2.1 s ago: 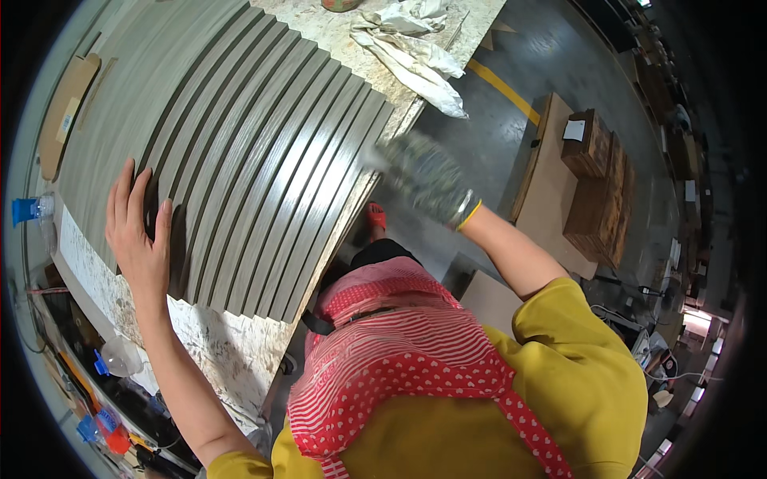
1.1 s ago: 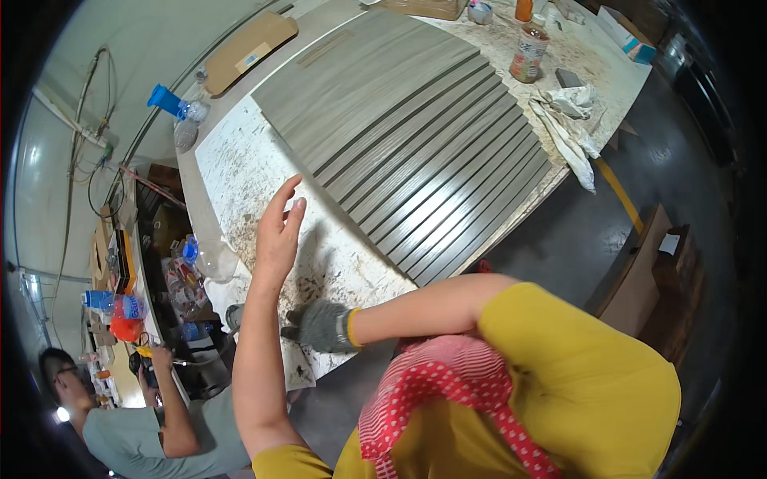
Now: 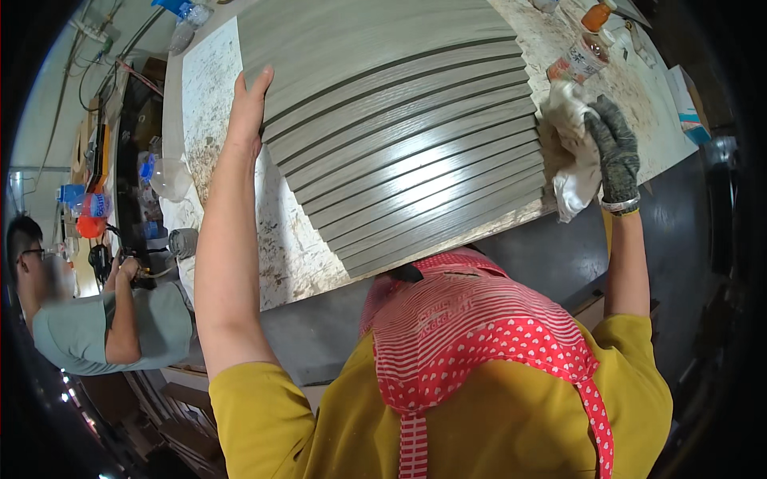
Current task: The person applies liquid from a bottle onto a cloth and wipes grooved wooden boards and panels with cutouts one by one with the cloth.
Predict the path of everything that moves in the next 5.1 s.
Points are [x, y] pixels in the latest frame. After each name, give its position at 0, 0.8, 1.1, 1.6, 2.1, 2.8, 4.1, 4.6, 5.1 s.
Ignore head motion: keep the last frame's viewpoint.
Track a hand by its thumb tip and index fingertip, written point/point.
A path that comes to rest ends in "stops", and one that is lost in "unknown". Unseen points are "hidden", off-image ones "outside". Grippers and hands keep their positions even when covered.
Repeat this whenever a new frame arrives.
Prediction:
stained white cloth: [573, 144] [592, 150] [581, 148] [566, 163] [566, 163] [560, 132] hidden [579, 91] [579, 91]
labelled plastic bottle of amber liquid: [580, 60] [580, 60] [580, 60] [579, 65] [583, 26] [591, 24] stops
stack of grey wooden panels: [383, 126] [396, 103] [394, 96] [380, 96] [383, 98] [382, 105] [407, 144] [412, 158] [404, 164]
left hand: [271, 68]/[245, 77] [272, 70]/[249, 74] [262, 74]/[241, 79] [258, 85]/[236, 90] [257, 85]/[232, 94] [261, 83]/[235, 92] [291, 39]/[275, 71] [330, 43]/[323, 71] [332, 81]/[330, 93]
right hand: [583, 129]/[583, 114] [548, 125]/[547, 118] [586, 102]/[593, 89] [596, 34]/[597, 25] outside [550, 88]/[539, 73] [430, 2]/[419, 7] [411, 23]/[410, 24] [416, 23]/[413, 21]

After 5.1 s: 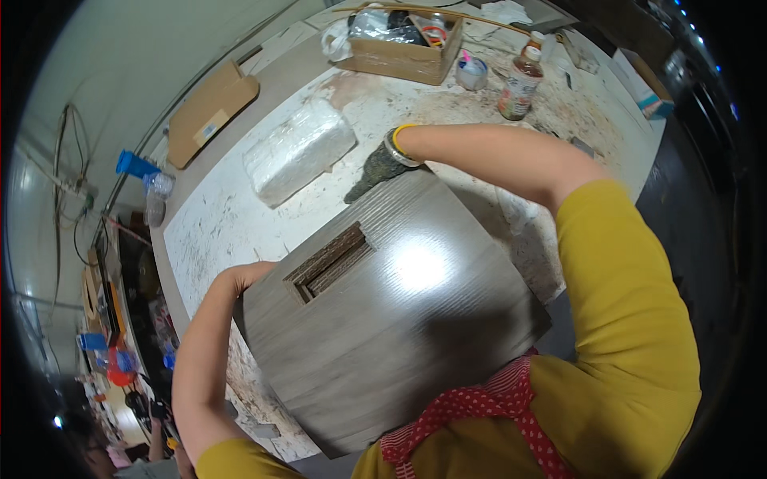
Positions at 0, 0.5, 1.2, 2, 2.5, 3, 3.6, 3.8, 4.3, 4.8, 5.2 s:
stack of grey wooden panels: [389, 311] [396, 294] [373, 277] [366, 251] [368, 256] [340, 214] [330, 199] [329, 195] [319, 183] [324, 206] [324, 206]
left hand: [299, 280]/[303, 279] [283, 347]/[279, 333] [302, 321]/[284, 309] [307, 375]/[298, 362] [341, 375]/[318, 354] [328, 337]/[300, 322] [314, 307]/[289, 302] [312, 305]/[290, 310] [306, 290]/[283, 284] [203, 223]/[212, 224] [222, 218]/[218, 211]
right hand: [355, 189]/[354, 175] [489, 281]/[485, 238] [500, 275]/[488, 256] [494, 300]/[494, 248] [485, 295]/[488, 242] [460, 253]/[461, 209] [442, 224]/[446, 178] [440, 220]/[446, 179] [430, 206]/[438, 170] [407, 127]/[391, 110] [379, 135]/[395, 100]

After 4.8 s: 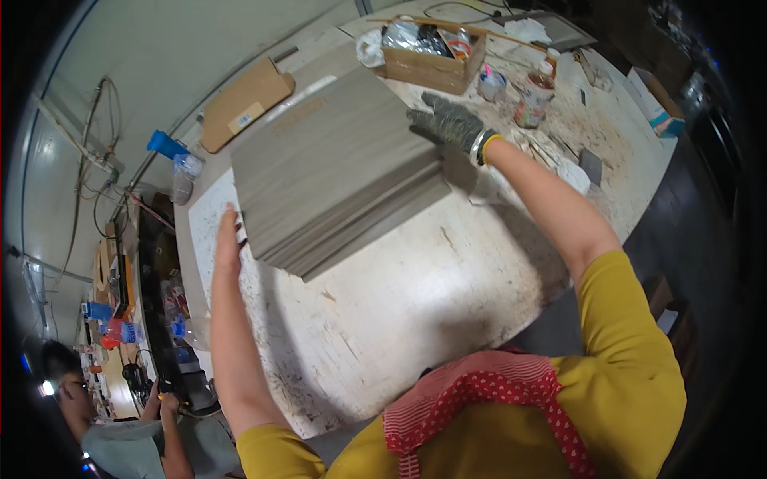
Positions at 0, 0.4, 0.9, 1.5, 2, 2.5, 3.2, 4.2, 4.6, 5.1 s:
stained white cloth: [561, 170] [561, 170] [561, 170] [503, 166] [401, 334] [482, 316] [542, 232] [458, 193] [535, 238] [505, 239]
grey wooden panel with cutout: [330, 158] [325, 166] [365, 291] [422, 329] [425, 325] [414, 320] [427, 317] [424, 323] [405, 296] [428, 319]
left hand: [229, 206]/[235, 211] [248, 203]/[243, 198] [265, 360]/[272, 346] [353, 381]/[362, 374] [356, 374]/[364, 363] [352, 374]/[358, 362] [350, 370]/[363, 357] [357, 372]/[363, 361] [319, 356]/[312, 339] [332, 354]/[341, 335]
right hand: [422, 131]/[408, 115] [397, 136]/[412, 107] [488, 261]/[488, 219] [505, 148]/[508, 135] [399, 320]/[390, 310] [471, 287]/[473, 267] [540, 233]/[550, 214] [468, 202]/[468, 187] [520, 196]/[510, 182] [524, 252]/[517, 224]

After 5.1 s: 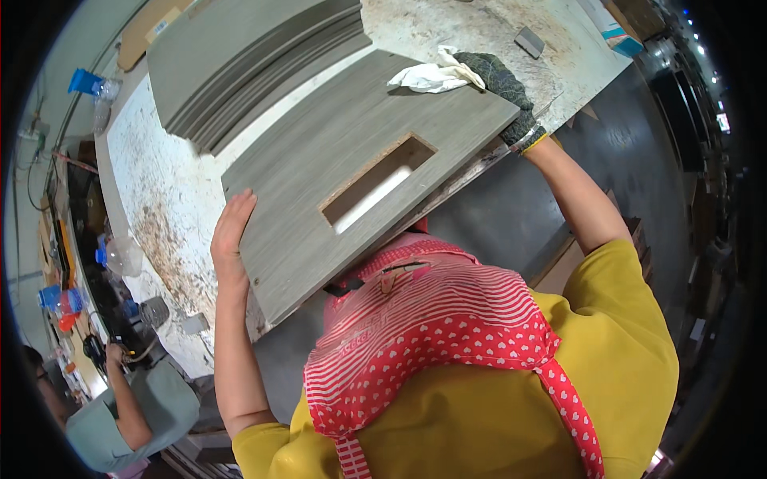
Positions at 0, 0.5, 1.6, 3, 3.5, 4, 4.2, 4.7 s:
stained white cloth: [437, 75] [485, 68] [533, 123] [448, 19] [461, 26] [493, 60] [483, 63] [488, 66]
grey wooden panel with cutout: [354, 174] [345, 157] stops
left hand: [245, 224]/[253, 199] [235, 224]/[248, 193] [279, 190]/[271, 165] [394, 86]/[384, 81] [438, 23]/[441, 25] [456, 47]/[436, 42] [458, 34]/[461, 42] [455, 23]/[449, 30]
right hand: [460, 86]/[450, 55] [508, 61]/[503, 38] [532, 137]/[541, 110] [482, 8]/[452, 9] [501, 51]/[498, 36] [512, 50]/[491, 43] [510, 61]/[491, 53] [518, 65]/[488, 61]

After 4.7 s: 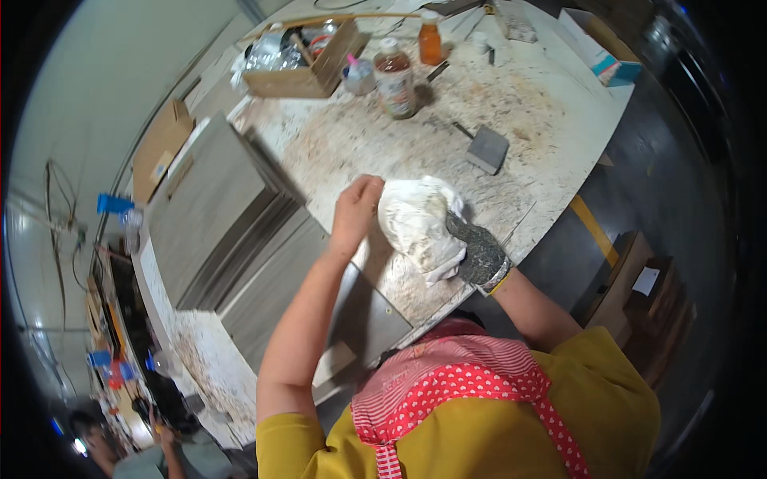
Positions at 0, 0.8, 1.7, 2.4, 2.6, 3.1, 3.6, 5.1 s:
stained white cloth: [422, 223] [453, 206] [436, 224] [436, 224] [439, 230] [430, 236] stops
labelled plastic bottle of amber liquid: [394, 81] [385, 215] [371, 224] [386, 225] [403, 249] [377, 230] [395, 239] [392, 102]
left hand: [378, 181]/[380, 182] [383, 236]/[373, 190] [396, 247]/[380, 213] [387, 243]/[381, 209] [395, 269]/[397, 232] [372, 254]/[371, 214] [387, 260]/[385, 223] [400, 109]/[376, 80]
right hand: [454, 215]/[426, 210] [479, 204]/[451, 193] [426, 239]/[428, 197] [463, 213]/[438, 204] [448, 234]/[439, 205] [458, 218]/[433, 212] [435, 244]/[433, 216] [469, 213]/[439, 208]

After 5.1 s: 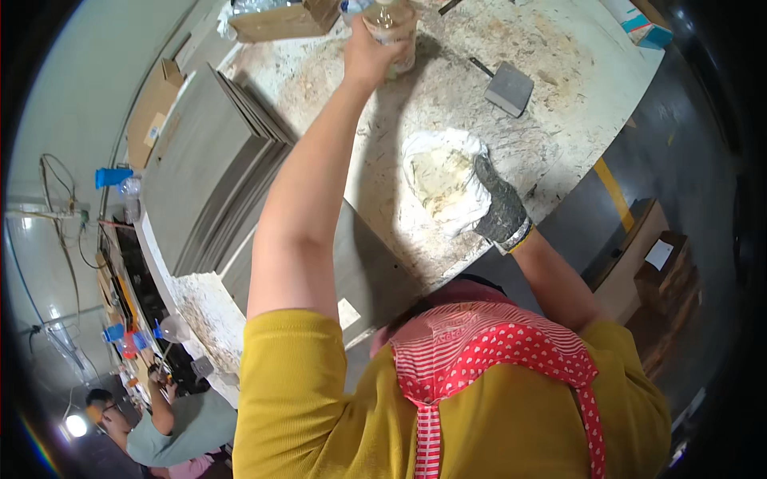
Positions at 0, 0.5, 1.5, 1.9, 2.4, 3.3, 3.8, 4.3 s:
stained white cloth: [443, 180] [449, 182] [418, 281] [249, 228] [179, 412] [176, 398] [190, 417] [170, 326]
labelled plastic bottle of amber liquid: [392, 34] [366, 69] stops
grey wooden panel with cutout: [354, 263] [354, 263] [231, 372] [217, 338] [210, 332] [225, 370] [200, 360] [232, 356]
left hand: [403, 41]/[372, 12] [356, 185]/[331, 140] [209, 384]/[193, 378] [193, 363]/[178, 357] [216, 372]/[208, 365] [233, 385]/[222, 381] [225, 393]/[217, 384] [236, 391]/[225, 383]
right hand: [484, 159]/[450, 151] [490, 161]/[446, 163] [508, 324]/[427, 233] [258, 225]/[223, 172] [198, 411]/[181, 406] [211, 411]/[183, 404] [219, 427]/[195, 421] [187, 334]/[168, 320]

